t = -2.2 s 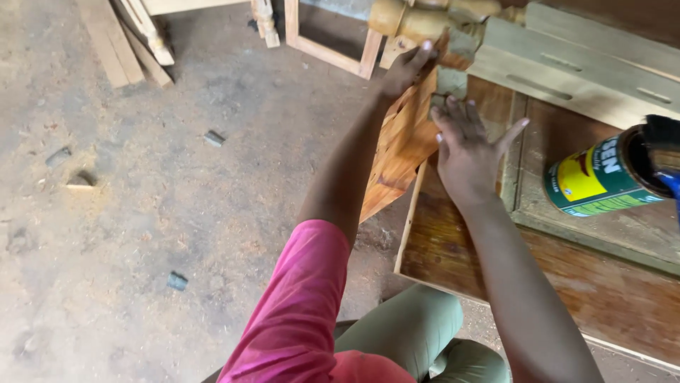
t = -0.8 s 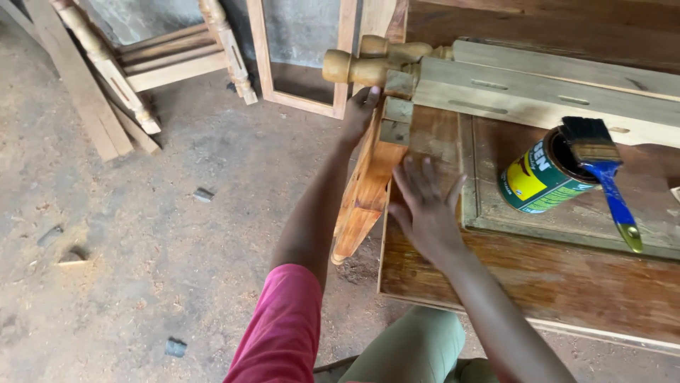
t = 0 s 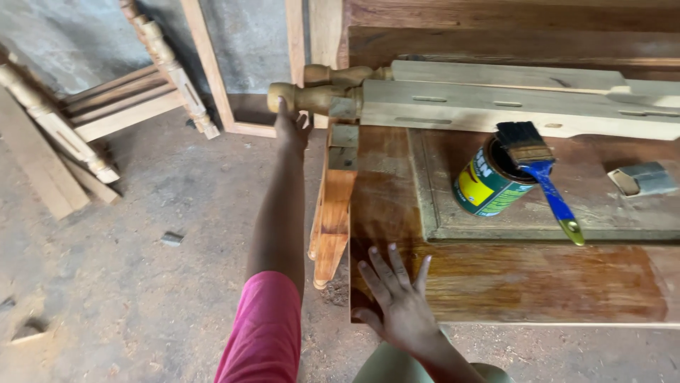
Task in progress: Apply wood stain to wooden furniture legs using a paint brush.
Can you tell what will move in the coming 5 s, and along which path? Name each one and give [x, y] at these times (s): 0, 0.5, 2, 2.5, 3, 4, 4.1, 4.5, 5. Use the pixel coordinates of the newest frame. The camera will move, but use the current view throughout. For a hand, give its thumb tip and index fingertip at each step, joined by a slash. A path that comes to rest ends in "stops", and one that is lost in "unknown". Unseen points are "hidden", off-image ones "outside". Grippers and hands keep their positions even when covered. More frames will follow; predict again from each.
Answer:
turned wooden furniture leg with slots: [478, 110] [474, 102] hidden outside outside [513, 243] [509, 247] [513, 250] [542, 266]
left hand: [278, 97]/[294, 105] [277, 81]/[291, 83] unknown
right hand: [354, 314]/[366, 263] [347, 319]/[365, 261] [395, 358]/[402, 332] outside/[483, 380] [649, 378]/[620, 354] [551, 171]/[546, 169] [553, 172]/[546, 173] [568, 181]/[549, 178] [599, 223]/[584, 224]

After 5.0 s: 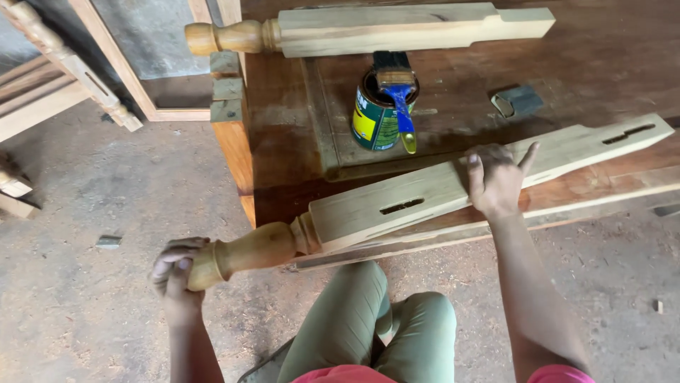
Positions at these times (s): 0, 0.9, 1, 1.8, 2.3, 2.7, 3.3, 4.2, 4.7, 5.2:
turned wooden furniture leg with slots: [420, 199] [393, 210] [391, 209] [386, 212] [383, 212] [385, 207] [391, 211] [390, 211] [385, 211] [382, 208]
blue-handled paint brush: [398, 96] [398, 96] [398, 96] [398, 96] [398, 96] [398, 96] [398, 96] [393, 73] [397, 78] [393, 60]
left hand: [187, 263]/[192, 258] [118, 249]/[126, 238] [119, 251]/[123, 242] [118, 263]/[135, 255] [117, 256]/[135, 247] [120, 260]/[132, 247] [126, 247]/[137, 237] [131, 244]/[141, 236] [130, 247]/[140, 238] [128, 242]/[139, 233]
right hand: [472, 156]/[469, 161] [263, 269]/[271, 205] [288, 259]/[295, 199] [573, 149]/[578, 128] [660, 146]/outside [658, 137]/[659, 163] [414, 145]/[408, 114] [396, 69]/[404, 66] [401, 75]/[411, 76] [395, 48]/[412, 45]

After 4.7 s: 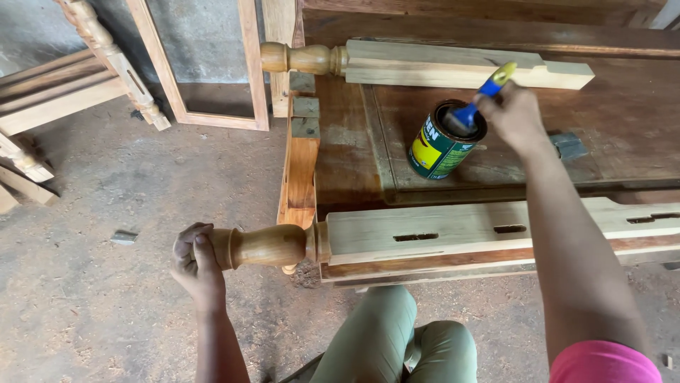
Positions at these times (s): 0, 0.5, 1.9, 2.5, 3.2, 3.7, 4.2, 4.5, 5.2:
turned wooden furniture leg with slots: [452, 231] [449, 227] [445, 227] [444, 229] [442, 229] [441, 230] [441, 231] [428, 226] [424, 224]
blue-handled paint brush: [475, 104] [483, 88] [486, 90] [495, 106] [509, 94] [516, 99] [502, 102] [539, 133] [402, 200]
left hand: [197, 238]/[207, 229] [196, 232]/[206, 224] [193, 232]/[203, 226] [192, 233]/[203, 226] [192, 232]/[203, 225] [191, 232]/[202, 226] [192, 233]/[201, 225] [191, 238]/[175, 228] [206, 238]/[191, 233]
right hand: [476, 102]/[483, 104] [483, 77]/[497, 76] [494, 82]/[502, 76] [519, 99]/[523, 99] [537, 89]/[546, 89] [529, 88]/[537, 83] [518, 88]/[526, 87] [573, 124]/[573, 125] [430, 184]/[432, 181]

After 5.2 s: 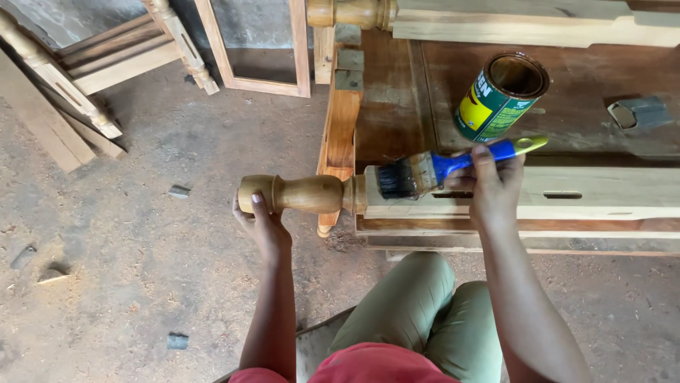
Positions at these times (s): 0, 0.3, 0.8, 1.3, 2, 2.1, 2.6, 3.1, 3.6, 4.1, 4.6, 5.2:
blue-handled paint brush: [452, 165] [498, 160] [476, 173] [501, 171] [427, 155] [433, 162] [449, 171] [507, 174] [552, 167] [397, 156] [549, 140] [501, 147]
left hand: [254, 194]/[240, 190] [256, 201]/[247, 195] [284, 195]/[279, 184] [274, 198]/[272, 182] [277, 199]/[273, 187] [277, 199]/[272, 186] [276, 200]/[274, 186] [275, 201]/[274, 181] [278, 202]/[280, 181] [276, 199]/[274, 183] stops
right hand: [485, 146]/[487, 145] [525, 148]/[543, 141] [505, 160]/[519, 156] [540, 159]/[554, 152] [453, 136]/[472, 125] [455, 142]/[470, 136] [471, 154]/[487, 151] [511, 164]/[543, 159] [545, 159]/[569, 160] [380, 157]/[399, 147] [536, 131]/[564, 126] [496, 132]/[530, 122]

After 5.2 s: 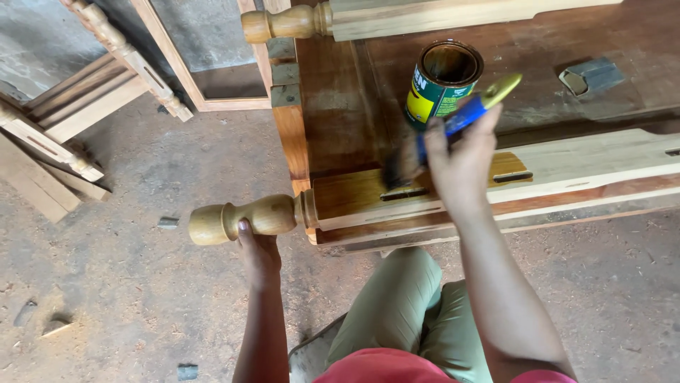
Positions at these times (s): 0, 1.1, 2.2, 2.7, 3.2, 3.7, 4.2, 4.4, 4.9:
turned wooden furniture leg with slots: [433, 186] [435, 186] [451, 182] [441, 183] [441, 185] [435, 188] [431, 188] [435, 189] [429, 189]
blue-handled paint brush: [441, 136] [416, 167] [512, 168] outside [565, 119] [676, 130] [482, 167] [479, 157] [611, 86]
left hand: [240, 225]/[238, 203] [236, 225]/[237, 203] [242, 227]/[245, 201] [232, 230]/[240, 203] [236, 232]/[234, 204] [228, 236]/[228, 208] [227, 236]/[231, 206] [233, 234]/[235, 204] [226, 235]/[226, 206]
right hand: [435, 122]/[462, 108] [405, 162]/[422, 152] [507, 159]/[527, 155] outside [557, 111]/[580, 119] [679, 114]/outside [483, 160]/[496, 155] [460, 155]/[480, 146] [599, 82]/[616, 74]

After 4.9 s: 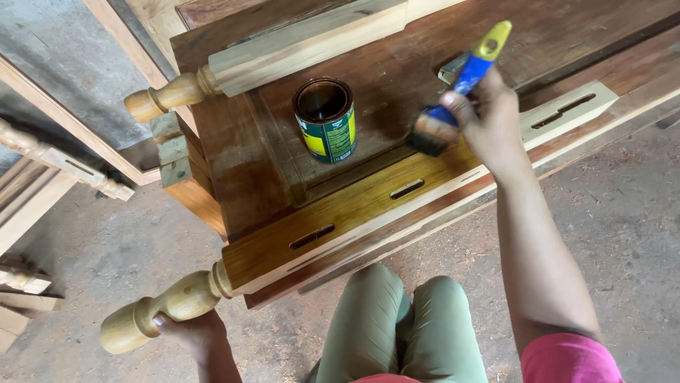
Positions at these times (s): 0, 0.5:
right hand: [446, 95]/[457, 84] [461, 99]/[470, 85]

